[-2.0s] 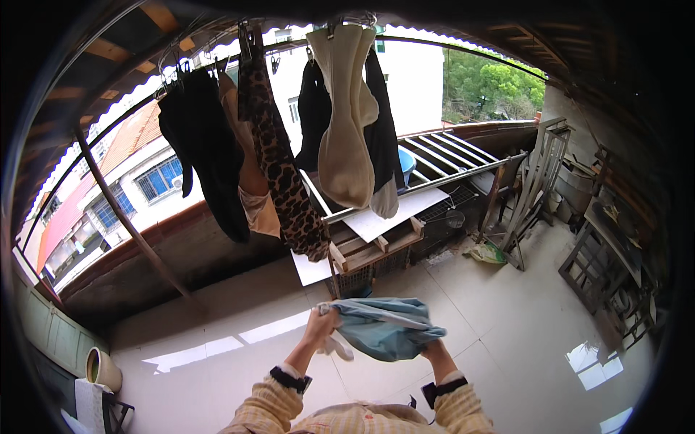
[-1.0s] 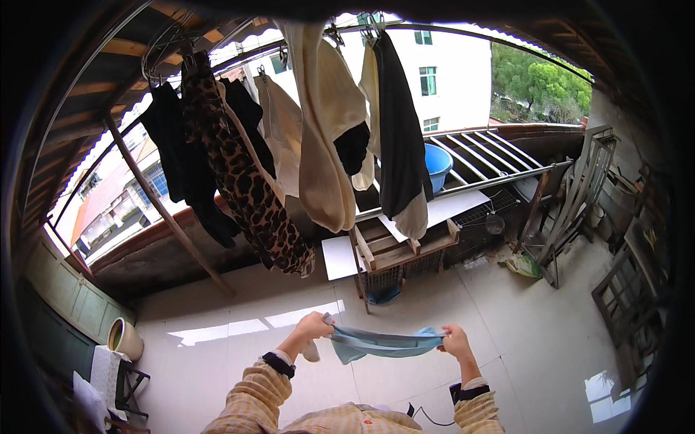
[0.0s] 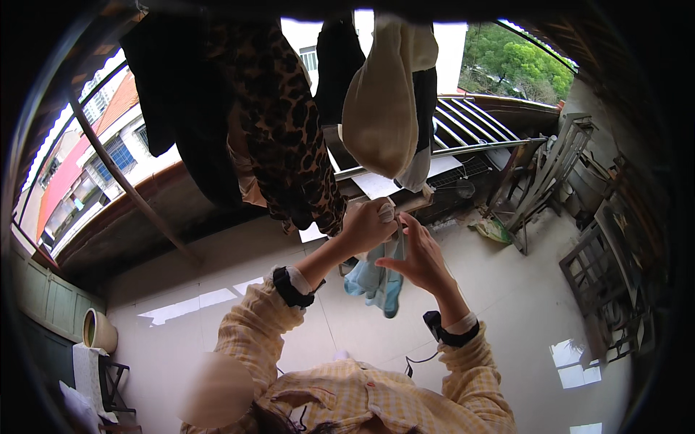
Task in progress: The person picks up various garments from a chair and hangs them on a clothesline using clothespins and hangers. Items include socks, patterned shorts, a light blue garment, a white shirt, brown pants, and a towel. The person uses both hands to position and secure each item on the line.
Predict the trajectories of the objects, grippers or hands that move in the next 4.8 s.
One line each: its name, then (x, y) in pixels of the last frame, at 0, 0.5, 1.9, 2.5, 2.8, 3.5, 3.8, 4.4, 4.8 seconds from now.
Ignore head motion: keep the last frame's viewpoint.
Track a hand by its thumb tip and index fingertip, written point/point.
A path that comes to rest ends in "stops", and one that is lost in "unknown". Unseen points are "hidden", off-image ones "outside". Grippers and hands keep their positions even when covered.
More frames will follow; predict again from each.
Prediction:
light blue underwear: (379, 278) (339, 259) hidden (381, 81) (382, 95) (350, 77) stops
small white socks: (386, 213) hidden (311, 81) (334, 124) (335, 130) (308, 59) (292, 75) (283, 76) (284, 72)
left hand: (393, 222)/(392, 216) (353, 190)/(346, 181) (343, 7)/(334, 14) outside/(334, 1) outside outside/(315, 4) (269, 10)/(299, 22) (263, 39)/(265, 44) (272, 31)/(272, 33)
right hand: (386, 253)/(407, 219) (350, 207)/(354, 197) outside outside outside (345, 13)/(349, 2) (293, 31)/(298, 23) (281, 13)/(293, 6) (278, 0)/(283, 1)

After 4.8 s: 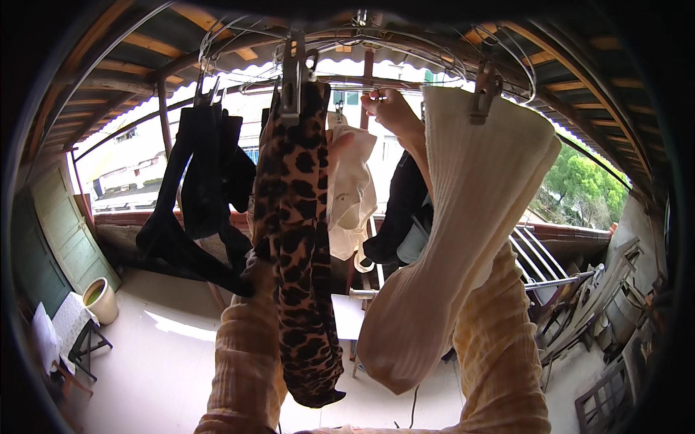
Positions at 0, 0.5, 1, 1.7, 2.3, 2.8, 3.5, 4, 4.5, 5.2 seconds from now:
small white socks: (352, 184) (358, 179) (364, 171) hidden hidden hidden hidden hidden hidden hidden
left hand: (350, 136)/(351, 135) (368, 130)/(370, 133) (363, 123)/(362, 121) (375, 164)/(366, 156) outside outside unknown
right hand: (364, 98)/(370, 99) (367, 99)/(371, 99) (373, 99)/(376, 99) (369, 120)/(387, 110) (321, 354)/(322, 343) (154, 407)/(153, 405) unknown

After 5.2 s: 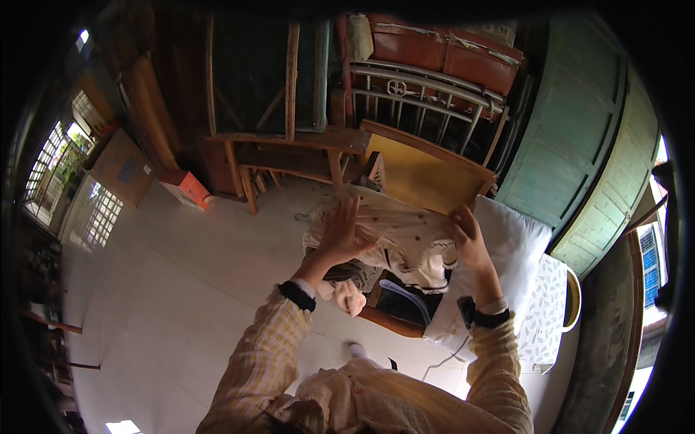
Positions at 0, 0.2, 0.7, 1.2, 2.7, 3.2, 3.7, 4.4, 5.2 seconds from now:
cream patterned pajama shirt: (396, 233) (363, 217) (228, 270) (205, 411) outside hidden hidden hidden hidden
left hand: (371, 244)/(358, 198) (352, 215)/(339, 183) (228, 305)/(207, 273) (178, 423)/(179, 415) unknown
right hand: (447, 223)/(448, 220) (351, 172)/(352, 164) (172, 246)/(169, 234) (157, 410)/(154, 401) unknown

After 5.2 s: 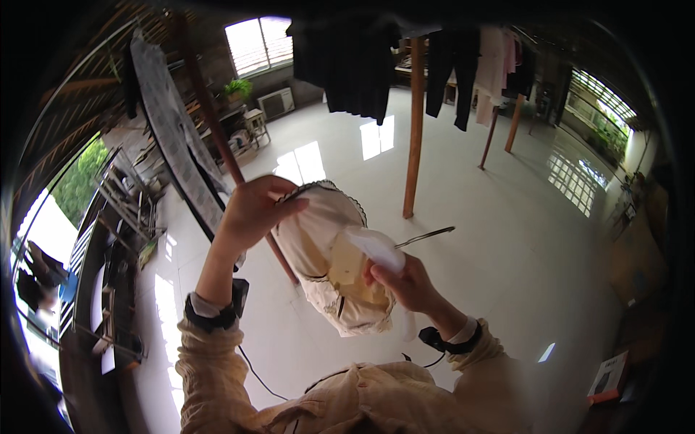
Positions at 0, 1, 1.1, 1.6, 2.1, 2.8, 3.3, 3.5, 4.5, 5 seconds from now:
cream patterned pajama shirt: (335, 260) (347, 283) (352, 284) (384, 260) (377, 234) (316, 112) (269, 56) (257, 53) (279, 65) (264, 68)
white plastic hanger: (375, 247) (336, 219) (335, 218) (365, 203) (360, 174) (282, 29) outside outside (238, 2) outside
left hand: (299, 201)/(293, 196) (315, 236)/(294, 225) (315, 236)/(294, 225) (347, 226)/(325, 223) (344, 199)/(324, 190) (280, 179)/(278, 178) (292, 193)/(288, 186) (293, 213)/(295, 208) (308, 214)/(312, 209) (309, 220)/(314, 217)
right hand: (376, 270)/(369, 270) (430, 247)/(425, 245) (433, 244)/(431, 243) (439, 221)/(452, 222) (435, 210)/(440, 185) (355, 42)/(362, 35) outside outside outside outside

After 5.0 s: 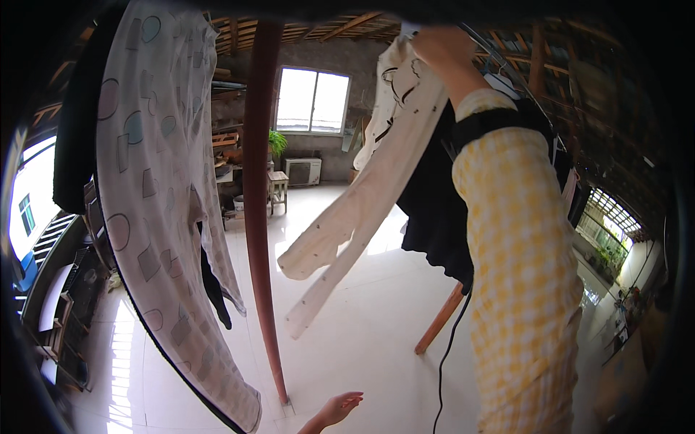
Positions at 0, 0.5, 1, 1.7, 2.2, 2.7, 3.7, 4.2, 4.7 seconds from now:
cream patterned pajama shirt: (375, 174) (398, 198) (391, 190) hidden hidden hidden hidden hidden (375, 224)
white plastic hanger: (408, 30) (406, 20) hidden hidden hidden hidden hidden hidden (439, 23)
left hand: (357, 401)/(361, 395) (343, 384)/(343, 378) outside unknown
right hand: (425, 36)/(428, 32) (430, 50)/(475, 45) (424, 365)/(429, 347) unknown

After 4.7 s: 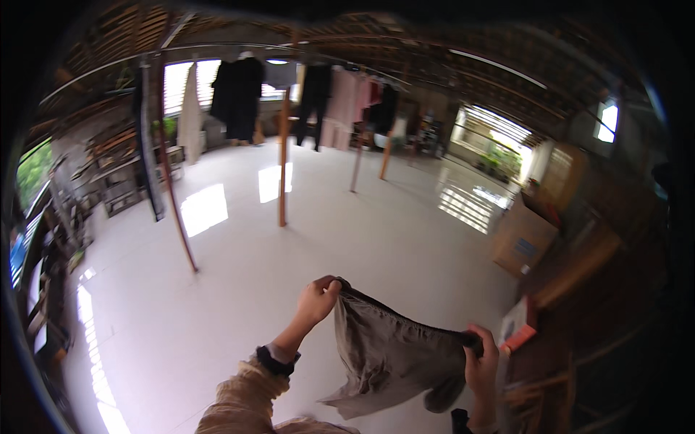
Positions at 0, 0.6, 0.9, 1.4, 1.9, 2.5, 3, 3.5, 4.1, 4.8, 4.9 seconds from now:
brown pants: (391, 358) (274, 296) (203, 260) (154, 227) (107, 224) (79, 219) (76, 205) (77, 200) (74, 181) (78, 193) (79, 195)
green wire hanger: hidden (124, 79) (124, 79) (124, 79) (124, 79) (124, 79) (128, 68) (98, 150) (91, 176) (98, 167) (97, 165)
left hand: (337, 283)/(336, 290) (199, 240)/(196, 244) (154, 219)/(152, 226) (105, 215)/(107, 222) (75, 218)/(78, 222) (76, 205)/(74, 211) (66, 200)/(64, 203) (71, 191)/(71, 195) (76, 171)/(76, 173) stops
right hand: (470, 344)/(470, 331) (343, 260)/(344, 248) (273, 205)/(275, 197) (189, 194)/(190, 185) (136, 206)/(135, 204) (139, 73)/(147, 68) (140, 55)/(145, 57) (120, 141)/(119, 141) (105, 175)/(103, 173) (87, 207)/(89, 199) (90, 212)/(91, 206)

